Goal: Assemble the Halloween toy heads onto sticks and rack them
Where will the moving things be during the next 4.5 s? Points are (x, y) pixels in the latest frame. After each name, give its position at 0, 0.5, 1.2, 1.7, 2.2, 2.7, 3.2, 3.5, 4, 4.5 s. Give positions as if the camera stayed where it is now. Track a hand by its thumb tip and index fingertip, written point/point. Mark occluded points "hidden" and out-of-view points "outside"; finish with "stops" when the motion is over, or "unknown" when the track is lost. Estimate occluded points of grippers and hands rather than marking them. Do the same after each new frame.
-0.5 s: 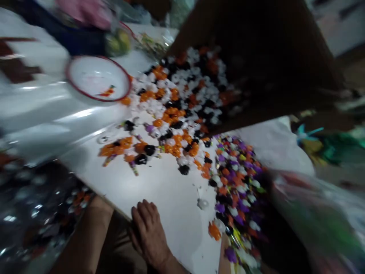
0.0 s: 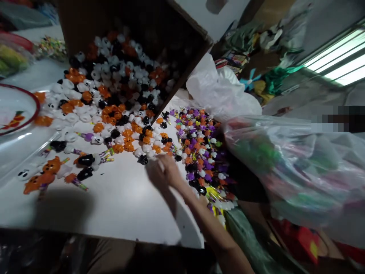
white ghost head: hidden (132, 188) (165, 208) hidden hidden hidden hidden hidden hidden hidden
purple-topped toy stick: hidden (181, 139) (174, 214) hidden hidden hidden hidden hidden hidden hidden
black toy head: (143, 160) (143, 160) (143, 160) (145, 159) (143, 174) (154, 192) (156, 201) (133, 185) hidden hidden
black-topped toy stick: hidden hidden hidden hidden (176, 139) (169, 190) (174, 207) (148, 192) hidden hidden
orange pumpkin head: hidden hidden hidden hidden hidden hidden hidden hidden (133, 162) (155, 184)
right hand: (153, 163)/(151, 160) (179, 147)/(178, 141) (177, 211)/(168, 221) (182, 163)/(178, 160) (178, 144)/(176, 142) (178, 190)/(171, 184) (178, 214)/(170, 214) (159, 192)/(156, 198) (183, 137)/(181, 135) (179, 188)/(173, 185)

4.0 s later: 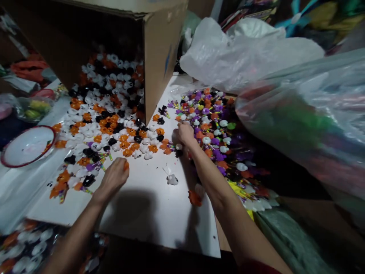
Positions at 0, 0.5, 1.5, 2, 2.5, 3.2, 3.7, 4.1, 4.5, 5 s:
orange pumpkin head: (126, 165) (142, 185) (135, 198) hidden hidden hidden hidden hidden hidden hidden
black-topped toy stick: hidden (150, 183) (143, 198) hidden hidden hidden hidden hidden hidden hidden
white ghost head: hidden hidden hidden hidden (137, 171) (140, 176) (146, 192) (132, 186) (118, 181) (118, 181)
orange-topped toy stick: hidden hidden hidden hidden (178, 133) (151, 181) (154, 197) (132, 184) (114, 174) (114, 174)
left hand: (127, 167)/(127, 165) (144, 177)/(148, 174) (133, 192)/(135, 189) (124, 148)/(122, 146) (135, 170)/(136, 167) (138, 173)/(138, 166) (149, 195)/(146, 187) (112, 176)/(112, 170) (128, 148)/(127, 145) (149, 180)/(143, 173)
right hand: (179, 130)/(178, 129) (155, 187)/(152, 185) (141, 201)/(140, 198) (185, 148)/(182, 147) (178, 137)/(176, 132) (151, 189)/(150, 178) (151, 198)/(151, 199) (144, 189)/(145, 189) (188, 153)/(185, 152) (190, 138)/(190, 137)

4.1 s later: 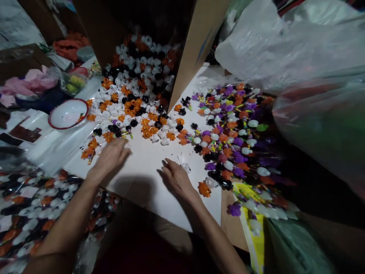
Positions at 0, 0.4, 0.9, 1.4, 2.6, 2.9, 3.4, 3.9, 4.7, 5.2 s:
white ghost head: (150, 163) (138, 156) stops
orange-topped toy stick: (151, 162) (134, 150) stops
orange pumpkin head: hidden hidden (159, 159) (171, 156) (158, 179) (149, 172) (148, 173) (144, 175) (155, 184) (150, 180)
orange-topped toy stick: hidden hidden hidden (186, 149) (166, 186) (157, 177) (157, 178) (152, 182) (161, 183) (159, 181)
left hand: (135, 151)/(135, 146) (150, 131)/(149, 128) (167, 162)/(161, 156) (169, 151)/(167, 150) (164, 182)/(162, 175) (155, 175)/(153, 169) (153, 173)/(152, 169) (143, 169)/(145, 169) (157, 184)/(158, 188) (157, 181)/(158, 184)
right hand: (162, 168)/(161, 169) (210, 146)/(207, 145) (213, 133)/(213, 132) (191, 155)/(186, 146) (166, 184)/(165, 186) (159, 179)/(156, 180) (158, 179)/(155, 182) (154, 182)/(153, 189) (163, 187)/(160, 179) (160, 187)/(157, 177)

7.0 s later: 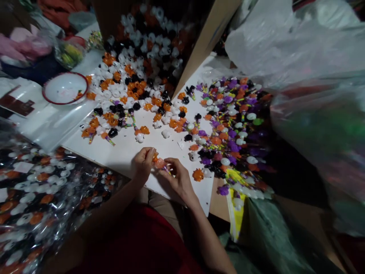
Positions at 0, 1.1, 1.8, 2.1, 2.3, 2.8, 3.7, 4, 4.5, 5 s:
orange pumpkin head: (144, 130) (159, 134) (168, 175) (126, 118) hidden hidden hidden hidden hidden hidden
black-topped toy stick: hidden (168, 142) (173, 177) hidden hidden hidden hidden hidden hidden hidden
white ghost head: hidden hidden hidden hidden hidden (153, 136) (164, 166) (159, 154) (153, 139) (148, 127)
white-topped toy stick: hidden hidden hidden (194, 125) (191, 125) (166, 142) (176, 169) hidden hidden hidden
orange pumpkin head: hidden hidden hidden hidden hidden hidden hidden hidden (157, 127) (167, 148)
orange-topped toy stick: hidden hidden hidden hidden hidden hidden hidden hidden (183, 123) (175, 152)
left hand: (155, 151)/(156, 153) (159, 130)/(157, 129) (165, 177)/(166, 168) (140, 124)/(139, 118) (157, 124)/(159, 122) (152, 127)/(153, 128) (171, 167)/(168, 158) (144, 116)/(142, 112) (162, 129)/(161, 122) (167, 149)/(168, 143)
right hand: (159, 168)/(162, 161) (175, 145)/(175, 144) (175, 170)/(170, 182) (194, 132)/(189, 132) (198, 124)/(194, 122) (173, 153)/(168, 145) (175, 163)/(169, 174) (193, 125)/(189, 127) (188, 127)/(186, 124) (183, 154)/(177, 149)

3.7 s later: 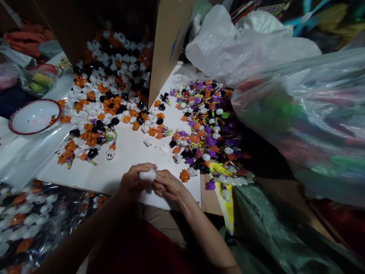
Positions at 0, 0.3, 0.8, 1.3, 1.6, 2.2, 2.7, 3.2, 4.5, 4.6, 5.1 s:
white ghost head: (146, 175) (141, 164) (133, 149) (128, 138) stops
orange pumpkin head: hidden hidden (135, 137) (145, 157) (151, 174) hidden hidden hidden hidden hidden hidden
orange-topped toy stick: hidden hidden (160, 130) (153, 159) (156, 174) hidden hidden hidden hidden hidden hidden
orange pumpkin head: hidden hidden hidden hidden hidden hidden (139, 141) (141, 167) (99, 114) hidden hidden
orange-topped toy stick: hidden hidden hidden hidden hidden (161, 135) (148, 144) (149, 168) hidden hidden hidden
orange-topped toy stick: hidden hidden hidden hidden hidden hidden (160, 133) (160, 133) (159, 132) (161, 133) (148, 135)
left hand: (149, 175)/(146, 166) (121, 129)/(118, 126) (140, 138)/(139, 132) (145, 158)/(146, 151) (148, 181)/(153, 171) (131, 117)/(133, 117) (135, 136)/(135, 135) (145, 169)/(146, 160) (111, 121)/(109, 115) (117, 116)/(118, 114) (144, 138)/(144, 129)
right hand: (152, 170)/(151, 182) (169, 130)/(168, 131) (164, 133)/(162, 130) (160, 160)/(155, 156) (153, 168)/(154, 177) (165, 129)/(165, 130) (151, 149)/(151, 145) (152, 166)/(149, 170) (160, 136)/(160, 134) (165, 136)/(165, 135) (157, 137)/(153, 133)

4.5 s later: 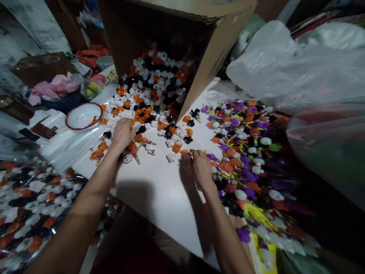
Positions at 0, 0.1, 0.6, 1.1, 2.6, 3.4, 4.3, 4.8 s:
white ghost head: hidden hidden (164, 153) (172, 185) hidden hidden hidden hidden
orange-topped toy stick: (185, 152) (186, 153) (176, 156) (180, 189) hidden hidden hidden hidden
purple-topped toy stick: hidden hidden hidden hidden (182, 182) hidden (144, 154) (144, 154)
orange pumpkin head: hidden hidden hidden hidden hidden hidden (172, 169) (172, 190)
black-topped toy stick: hidden hidden hidden (200, 170) (200, 170) (190, 158) (184, 182) (187, 200)
left hand: (140, 132)/(140, 126) (146, 127)/(146, 125) (170, 157)/(171, 147) (173, 192)/(181, 178) (176, 176)/(181, 171) (162, 126)/(161, 127) (168, 158)/(173, 160) (176, 194)/(176, 184)
right hand: (186, 157)/(186, 154) (191, 156)/(190, 155) (184, 160)/(180, 153) (181, 189)/(175, 186) (188, 186)/(185, 181) (195, 156)/(191, 156) (184, 185)/(184, 182) (182, 194)/(176, 200)

